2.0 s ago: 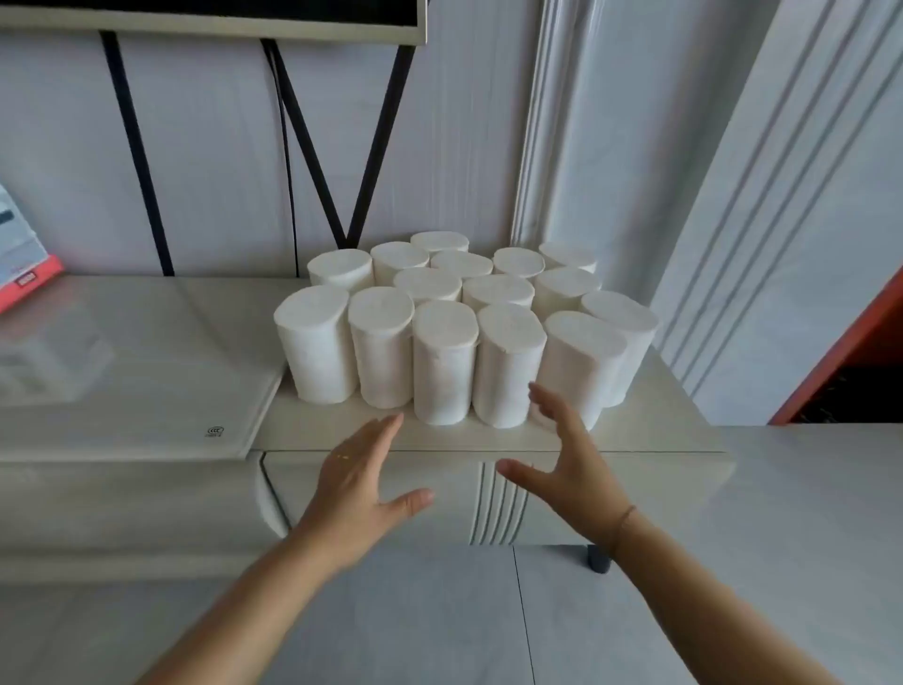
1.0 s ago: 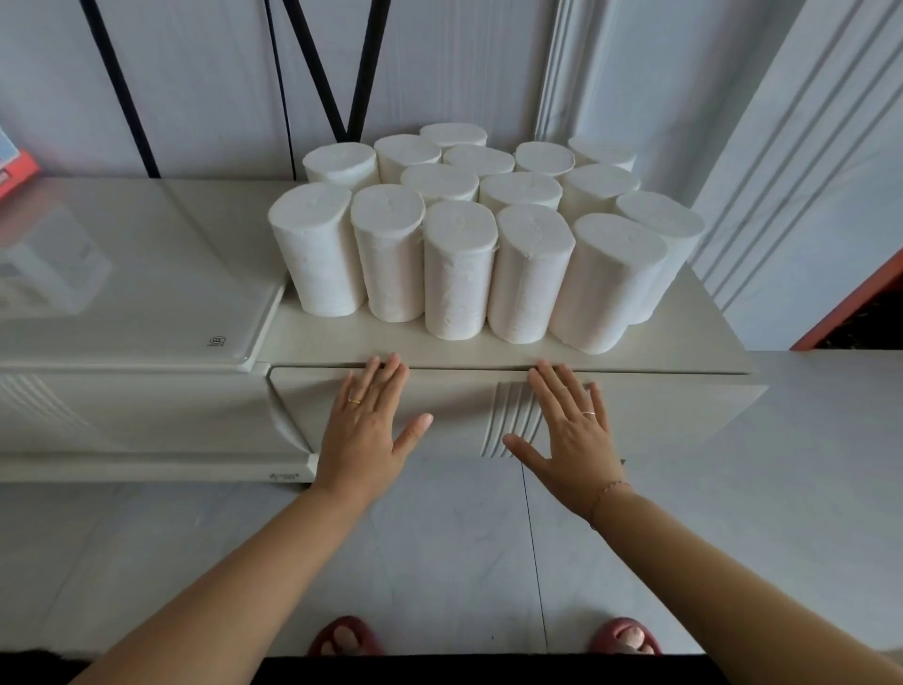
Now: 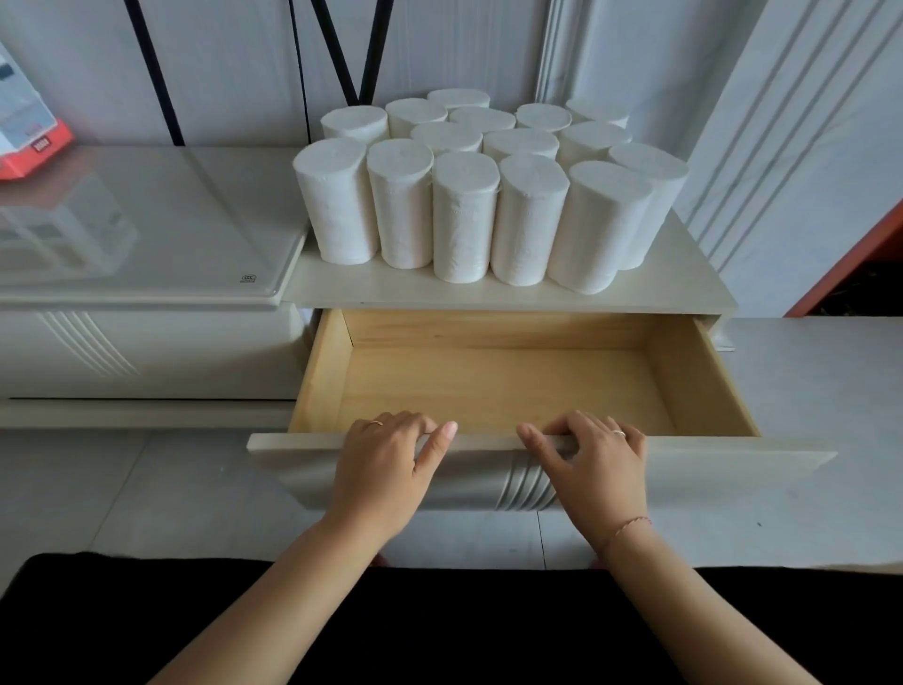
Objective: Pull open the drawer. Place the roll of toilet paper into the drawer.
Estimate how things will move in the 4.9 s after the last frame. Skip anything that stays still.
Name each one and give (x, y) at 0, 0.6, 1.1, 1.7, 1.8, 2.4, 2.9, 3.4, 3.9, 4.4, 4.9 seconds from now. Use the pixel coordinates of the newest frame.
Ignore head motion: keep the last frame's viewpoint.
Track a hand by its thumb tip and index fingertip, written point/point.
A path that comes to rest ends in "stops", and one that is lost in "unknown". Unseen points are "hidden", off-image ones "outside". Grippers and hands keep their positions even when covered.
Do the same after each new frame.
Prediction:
wooden drawer with white front: (515, 417) (518, 448) (502, 448) stops
white toilet paper roll: (597, 227) (597, 227) (597, 227) (598, 228) (600, 233) (436, 376) (415, 375) (358, 365) (347, 358) stops
white toilet paper roll: (526, 219) (526, 219) (526, 219) (526, 219) (526, 219) (526, 219) (526, 219) (526, 219) (526, 219) (529, 216) (531, 292)
left hand: (448, 421)/(433, 442) (453, 473)/(415, 519) (433, 400)/(424, 371) (364, 372)/(338, 328) (365, 373)/(338, 330) (367, 371)/(337, 330) (369, 369)/(342, 327) (369, 366)/(355, 318) (367, 368)/(354, 320) (368, 371)/(360, 322) (369, 368)/(363, 323)
right hand: (521, 425)/(543, 441) (557, 477)/(567, 510) (570, 304)/(615, 276) (564, 247)/(616, 230) (568, 255)/(620, 236) (444, 418)/(448, 357) (431, 355)/(444, 375) (364, 345)/(373, 371) (467, 281)/(499, 282) (491, 236)/(548, 213) (507, 333)/(531, 284)

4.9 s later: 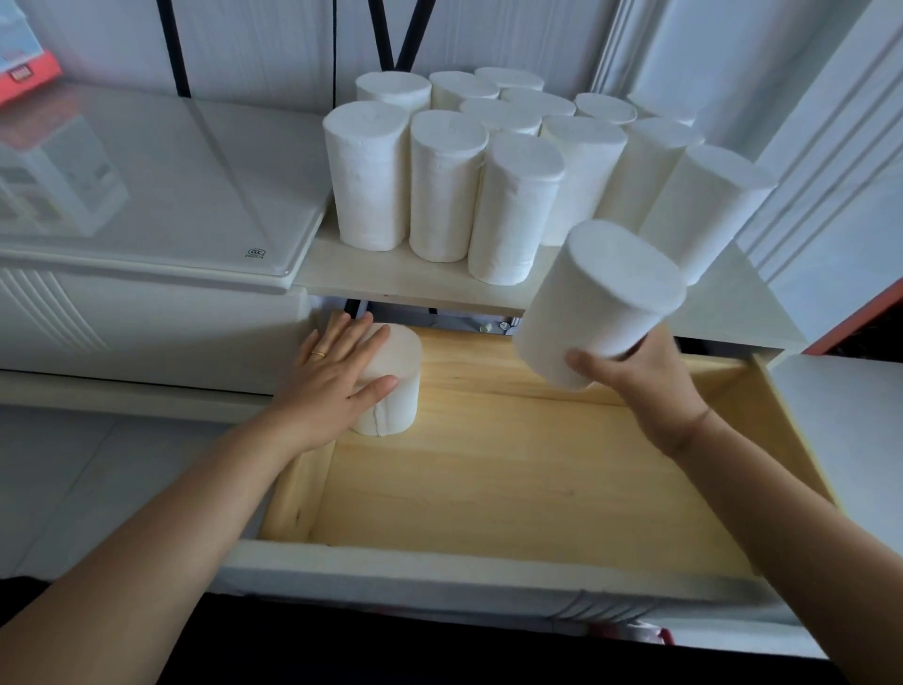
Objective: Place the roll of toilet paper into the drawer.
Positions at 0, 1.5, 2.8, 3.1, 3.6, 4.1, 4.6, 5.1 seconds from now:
white toilet paper roll: (598, 304) (398, 440) (371, 433) stops
white toilet paper roll: (514, 209) (514, 209) (514, 207) (513, 212) (517, 289) (479, 400) (492, 400) (485, 411)
right hand: (565, 350)/(590, 294) (400, 402)/(400, 415) (478, 241)/(532, 199) (477, 244)/(524, 204) (488, 340)/(493, 274) (478, 443)/(484, 363) (504, 449)/(493, 380) (490, 380)/(484, 368)

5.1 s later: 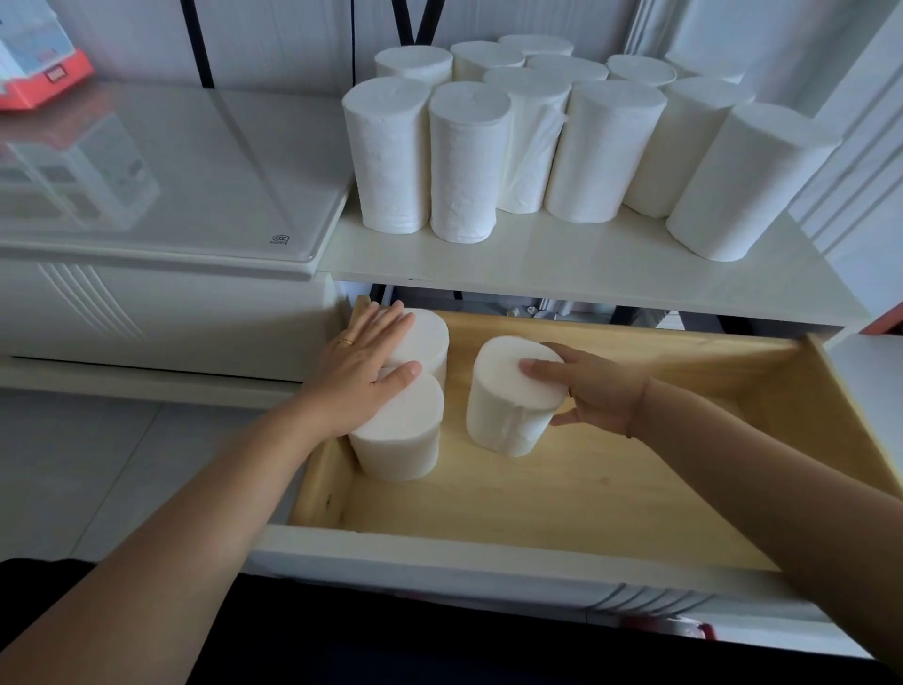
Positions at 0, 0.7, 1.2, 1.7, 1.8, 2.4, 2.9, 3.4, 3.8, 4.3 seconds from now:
white toilet paper roll: (514, 395) (485, 489) (383, 489) (374, 487) stops
white toilet paper roll: (467, 162) (467, 162) (467, 162) (467, 162) (467, 162) (462, 161) (464, 169) (507, 287) (508, 387) (517, 401)
right hand: (519, 364)/(512, 352) (487, 477)/(474, 492) (398, 482)/(400, 494) (411, 460)/(433, 469) (447, 350)/(463, 361) (435, 161)/(476, 104) (433, 169)/(493, 106) (482, 312)/(495, 237) (490, 409)/(511, 333) (518, 440)/(534, 324)

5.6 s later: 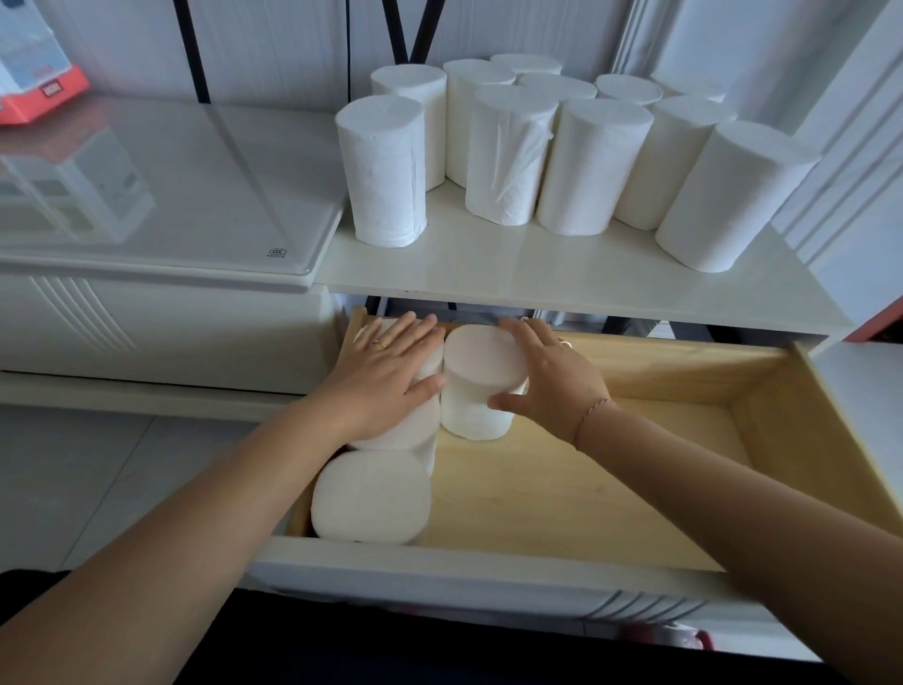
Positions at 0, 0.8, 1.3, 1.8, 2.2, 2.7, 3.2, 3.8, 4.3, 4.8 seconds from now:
white toilet paper roll: (384, 171) (384, 171) (382, 168) (394, 177) (554, 260) (587, 398) (586, 409) (560, 439) (500, 443) (482, 443)
left hand: (440, 369)/(442, 317) (466, 377)/(461, 322) (462, 374)/(460, 319) (461, 374)/(460, 320) (460, 378)/(459, 320) (464, 379)/(462, 320) (463, 379)/(461, 318) (463, 377)/(461, 319) (468, 378)/(470, 324) (475, 380)/(473, 325)
right hand: (487, 397)/(500, 318) (464, 363)/(477, 295) (360, 196)/(430, 136) (366, 199)/(425, 138) (523, 301)/(550, 227) (574, 439)/(586, 351) (602, 439)/(590, 358) (570, 396)/(569, 418) (523, 419)/(516, 442) (500, 421)/(495, 447)

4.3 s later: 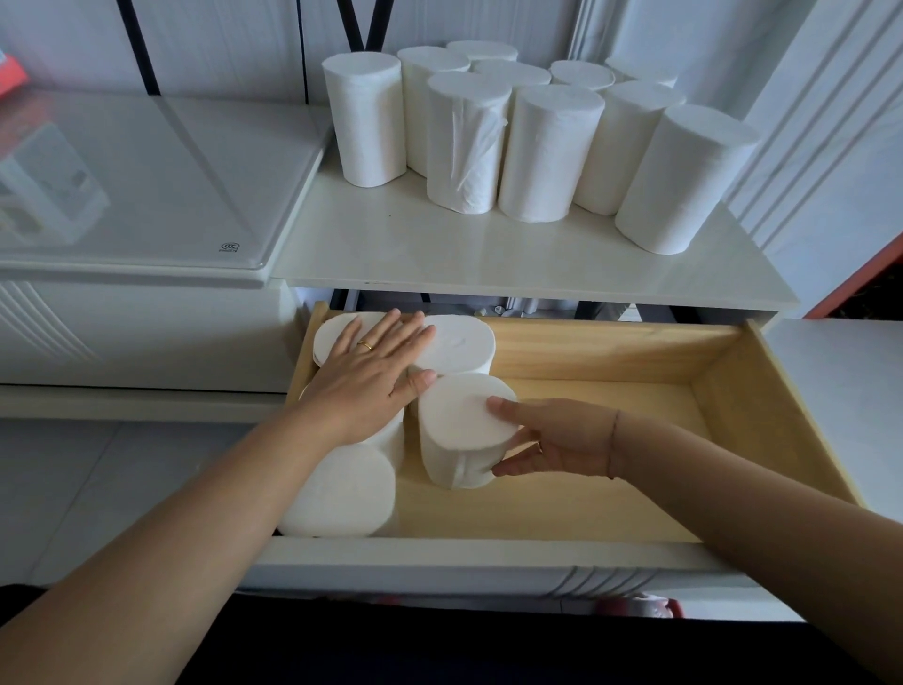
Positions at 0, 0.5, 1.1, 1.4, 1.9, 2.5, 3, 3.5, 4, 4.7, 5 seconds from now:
white toilet paper roll with loose sheet: (466, 143) (466, 143) (466, 143) (464, 139) (441, 143) (474, 190) (564, 278) (556, 389) (558, 403) (515, 496) (476, 495)
left hand: (428, 366)/(431, 312) (436, 368)/(434, 313) (453, 368)/(452, 312) (467, 363)/(467, 306) stops
right hand: (486, 404)/(482, 428) (463, 407)/(462, 434) (490, 247)/(522, 216) (451, 179)/(494, 156) (415, 173)/(470, 146) (449, 235)/(478, 186) (541, 340)/(544, 273) (555, 439)/(542, 382) (573, 360)/(546, 372) (520, 477)/(508, 501) (494, 480)/(484, 502)

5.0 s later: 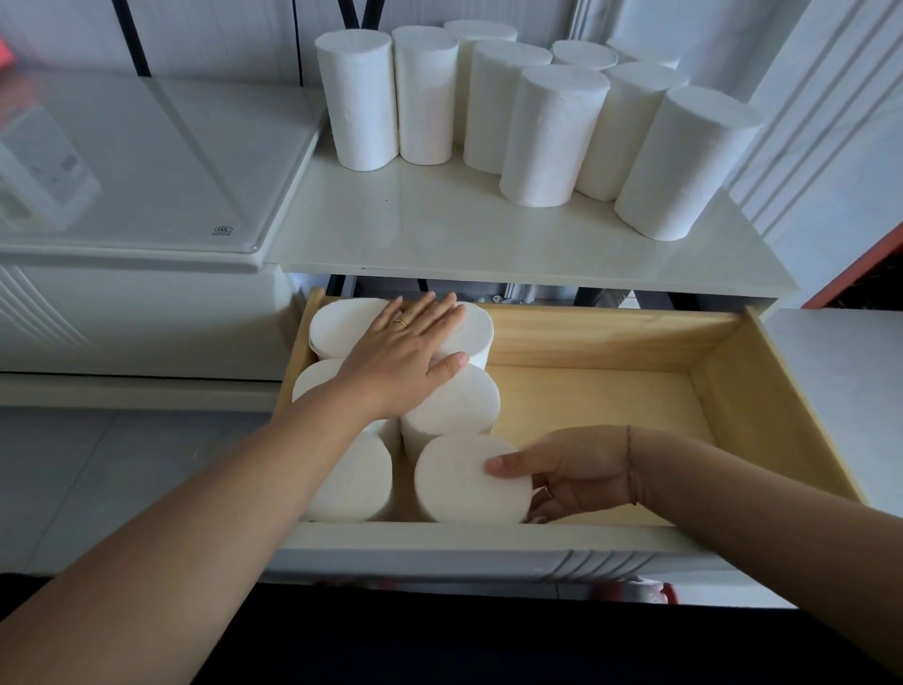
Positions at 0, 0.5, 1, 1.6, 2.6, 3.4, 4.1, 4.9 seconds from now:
white toilet paper roll with loose sheet: (473, 480) (444, 480) stops
white toilet paper roll: (552, 136) (552, 136) (552, 136) (551, 132) (589, 304) (544, 364) (536, 371) (534, 364)
left hand: (459, 346)/(460, 294) (460, 347)/(461, 295) (484, 339)/(479, 289) (486, 338)/(483, 286) (484, 340)/(481, 290) (481, 337)/(484, 290) (484, 335)/(492, 293) (532, 371)/(510, 301)
right hand: (490, 466)/(481, 488) (467, 463)/(458, 483) (537, 244)/(547, 249) (509, 139)/(593, 118) (555, 350)/(596, 268) (527, 410)/(567, 342) (550, 340)/(560, 354) (552, 343)/(549, 354)

